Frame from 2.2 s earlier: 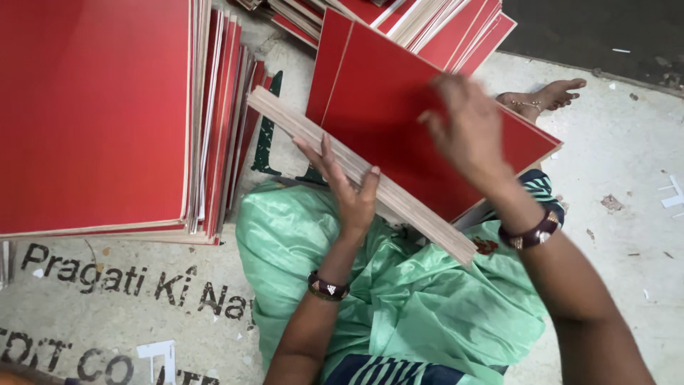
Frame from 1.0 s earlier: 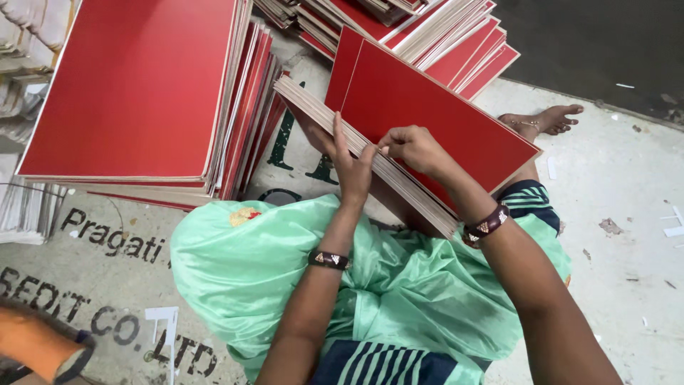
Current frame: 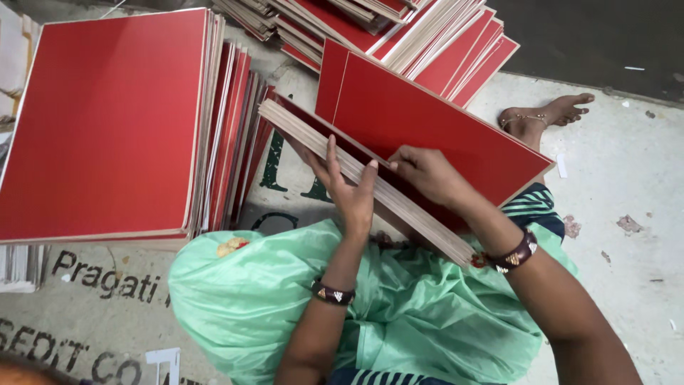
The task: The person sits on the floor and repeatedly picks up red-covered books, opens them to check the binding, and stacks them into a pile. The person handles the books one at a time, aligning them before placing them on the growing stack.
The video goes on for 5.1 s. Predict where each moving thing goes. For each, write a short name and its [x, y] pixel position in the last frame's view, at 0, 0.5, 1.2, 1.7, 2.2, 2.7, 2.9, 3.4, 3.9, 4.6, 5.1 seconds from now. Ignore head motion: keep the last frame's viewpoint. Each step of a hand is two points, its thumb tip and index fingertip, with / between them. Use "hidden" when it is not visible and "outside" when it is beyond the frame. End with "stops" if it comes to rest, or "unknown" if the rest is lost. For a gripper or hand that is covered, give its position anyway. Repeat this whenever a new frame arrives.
bundle of red boards: [366, 184] [361, 192] [350, 200] [350, 205] [354, 198] [354, 197] [352, 200] [345, 200] [334, 199] stops
red board: [379, 171] [378, 159] [399, 135] hidden hidden hidden hidden hidden hidden hidden hidden
red board: hidden hidden hidden hidden hidden hidden hidden hidden hidden [385, 188] [395, 163]
left hand: [376, 163]/[329, 136] [370, 175]/[326, 143] [363, 184]/[325, 156] [362, 186]/[305, 165] [366, 185]/[306, 160] [362, 186]/[305, 159] [359, 188]/[304, 162] [358, 190]/[309, 164] [346, 191]/[302, 165] [341, 191]/[297, 168] [340, 193]/[299, 168]
right hand: [392, 165]/[392, 164] [417, 153]/[414, 147] [410, 164]/[421, 124] [450, 151]/[444, 135] [407, 189]/[412, 162] [388, 201]/[381, 189] [412, 201]/[411, 189] [440, 244]/[426, 237] [455, 277]/[447, 269] [489, 232]/[484, 223] [486, 185]/[496, 191]

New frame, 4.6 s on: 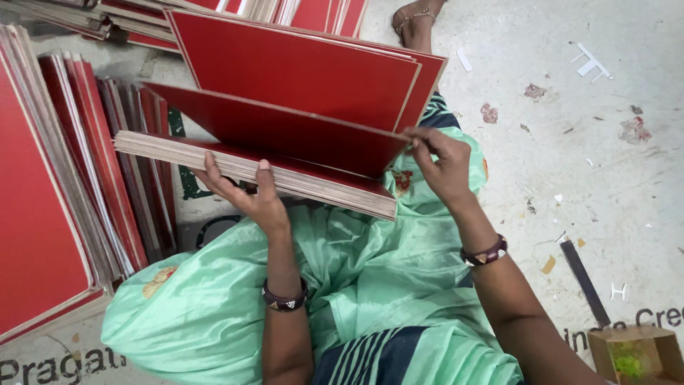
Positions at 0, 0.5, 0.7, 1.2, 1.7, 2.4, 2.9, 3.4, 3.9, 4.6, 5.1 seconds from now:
bundle of red boards: [256, 174] [257, 175] [255, 175] [255, 174] [257, 175] [256, 182] [261, 181] stops
red board: [289, 134] [294, 107] [309, 93] stops
red board: hidden hidden hidden [262, 158] [264, 151] [263, 154] [266, 146] [273, 155] [275, 164] [272, 159] [271, 160]
left hand: [263, 160]/[206, 155] [263, 162]/[207, 155] [263, 161]/[206, 154] [257, 159]/[202, 152] [263, 153]/[207, 142] [263, 167]/[216, 147] [275, 156]/[259, 154] [285, 153]/[258, 148] [279, 170]/[215, 146] [276, 165]/[215, 141] [273, 162]/[228, 139]
right hand: [415, 138]/[407, 131] [398, 95]/[409, 97] [423, 121]/[448, 92] [397, 180]/[391, 178] [399, 167]/[394, 173] [402, 169]/[397, 175] [407, 171]/[399, 171] [410, 175]/[401, 176] [410, 180]/[399, 181] [410, 160]/[401, 162] [396, 186]/[392, 185]

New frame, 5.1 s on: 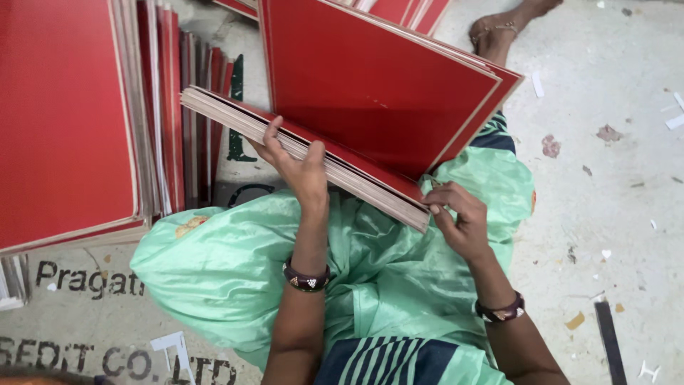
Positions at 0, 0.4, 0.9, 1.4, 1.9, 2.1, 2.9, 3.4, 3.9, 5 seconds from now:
bundle of red boards: [305, 160] [307, 166] [306, 175] [308, 170] [310, 166] [310, 170] [315, 161] [317, 160] [315, 164] [317, 156]
red board: [315, 144] [314, 142] [370, 86] [352, 73] [372, 69] [372, 69] hidden hidden hidden hidden
red board: hidden hidden hidden hidden hidden [312, 121] [357, 67] [357, 67] [357, 67] hidden
red board: hidden hidden hidden hidden hidden hidden hidden hidden [323, 131] [359, 71]
left hand: [317, 146]/[281, 115] [318, 147]/[281, 119] [315, 168]/[274, 136] [321, 160]/[274, 134] [324, 154]/[275, 128] [324, 155]/[269, 133] [327, 155]/[264, 140] [329, 158]/[262, 138] [328, 160]/[261, 140] [331, 155]/[265, 133]
right hand: [431, 200]/[427, 198] [355, 164]/[355, 148] [429, 78]/[428, 57] [441, 63]/[446, 23] [362, 177]/[349, 156] [382, 143]/[373, 127] [365, 145]/[359, 114] [357, 162]/[346, 149] [370, 138]/[360, 130] [350, 164]/[344, 140]

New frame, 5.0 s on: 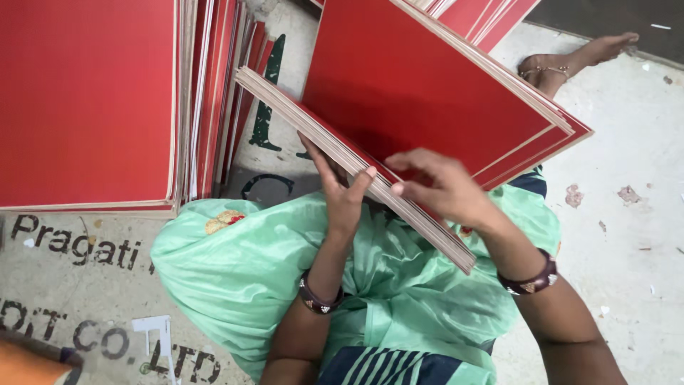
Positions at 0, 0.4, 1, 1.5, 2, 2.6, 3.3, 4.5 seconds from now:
red board: hidden [364, 153] [368, 154] [399, 113] [421, 93] hidden hidden hidden
red board: hidden hidden hidden hidden hidden [403, 110] [430, 102] hidden
right hand: [394, 188]/[390, 160] [403, 176]/[391, 164] [403, 174]/[389, 164] [489, 127]/[487, 120] [409, 178]/[412, 136] [497, 129]/[499, 120] [418, 197]/[407, 178] [408, 196]/[398, 183]

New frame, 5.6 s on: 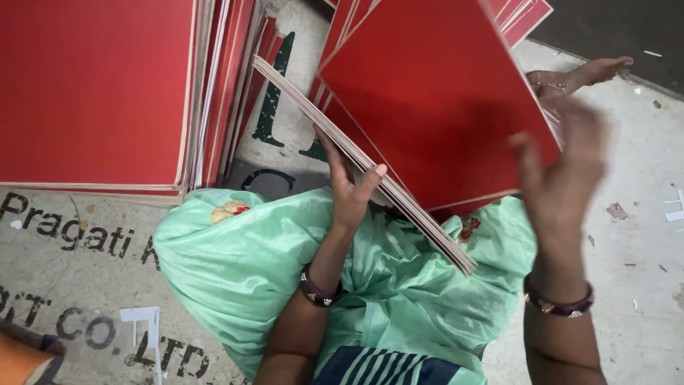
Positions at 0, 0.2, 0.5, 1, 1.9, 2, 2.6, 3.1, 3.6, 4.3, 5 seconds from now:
red board: hidden hidden [367, 159] [367, 161] [401, 124] [424, 109] [436, 97] hidden hidden hidden hidden
red board: hidden hidden hidden hidden hidden hidden [375, 150] [419, 113] [445, 111] [445, 111] hidden
red board: hidden hidden hidden hidden hidden hidden hidden hidden hidden [378, 150] [442, 106]
right hand: [520, 138]/[545, 112] [413, 196]/[406, 181] [414, 192]/[405, 178] [413, 194]/[404, 179] [496, 154]/[490, 146] [539, 147]/[537, 138] [426, 189]/[417, 172] [516, 137]/[510, 126] [413, 198]/[405, 176] [424, 182]/[411, 171] [509, 148]/[536, 116]

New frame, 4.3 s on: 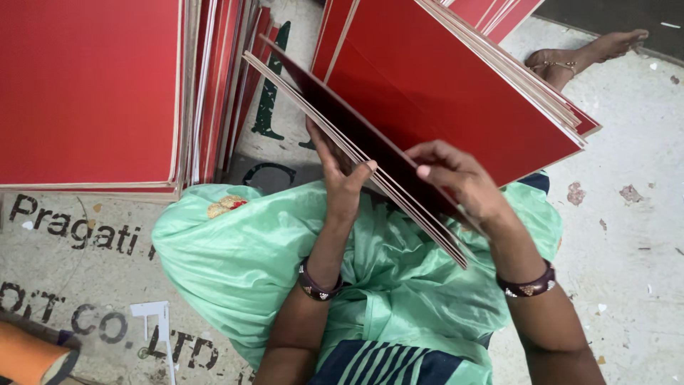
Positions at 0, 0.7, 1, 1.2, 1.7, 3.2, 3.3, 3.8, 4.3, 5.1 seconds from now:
bundle of red boards: [355, 160] [355, 159] [353, 160] [356, 161] [357, 157] [361, 158] [362, 157] [365, 151] [368, 151] [363, 160]
red board: [369, 139] [427, 91] [464, 84] [464, 84] hidden hidden hidden hidden hidden hidden
red board: hidden hidden [364, 147] [388, 114] [422, 89] hidden hidden hidden hidden hidden
red board: hidden hidden hidden hidden hidden hidden hidden [395, 98] [406, 68] [406, 68]
left hand: [372, 164]/[310, 115] [372, 164]/[309, 117] [370, 163]/[309, 115] [371, 164]/[310, 115] [373, 160]/[315, 111] [375, 159]/[312, 113] [376, 158]/[315, 111] [382, 153]/[329, 107] [381, 148]/[330, 104] [371, 155]/[321, 111]
right hand: [422, 170]/[409, 159] [507, 132]/[534, 97] [413, 180]/[407, 163] [478, 143]/[474, 134] [458, 148]/[476, 107] [572, 107]/[570, 91] [535, 102]/[569, 70] [491, 121]/[491, 105] [436, 157]/[441, 120] [465, 133]/[466, 111]

